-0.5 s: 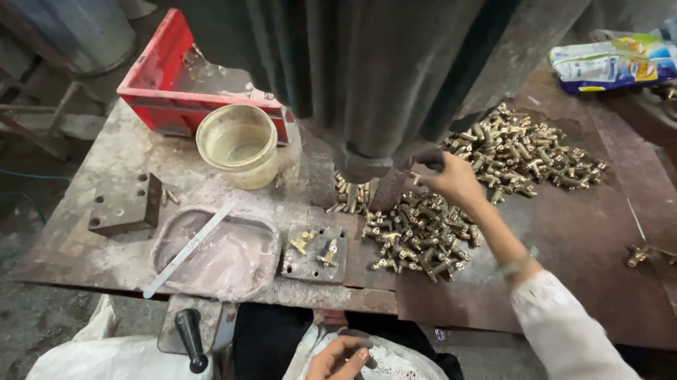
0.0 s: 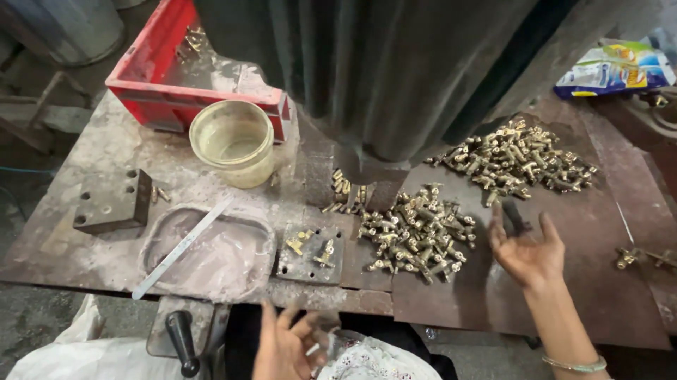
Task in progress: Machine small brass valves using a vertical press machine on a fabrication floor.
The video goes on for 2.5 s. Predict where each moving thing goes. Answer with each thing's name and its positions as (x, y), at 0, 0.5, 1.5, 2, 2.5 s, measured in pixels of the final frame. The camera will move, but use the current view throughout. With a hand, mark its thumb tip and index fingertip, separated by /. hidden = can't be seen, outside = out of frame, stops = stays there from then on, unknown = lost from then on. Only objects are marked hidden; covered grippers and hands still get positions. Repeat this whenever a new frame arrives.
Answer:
left hand: (263, 300)/(302, 298) (280, 316)/(316, 314) (289, 320)/(326, 322) (312, 320)/(335, 320) (324, 326)/(340, 323)
right hand: (544, 212)/(508, 204) (424, 183)/(442, 168) (426, 173)/(431, 156) (490, 188)/(489, 181) (497, 185)/(486, 179)

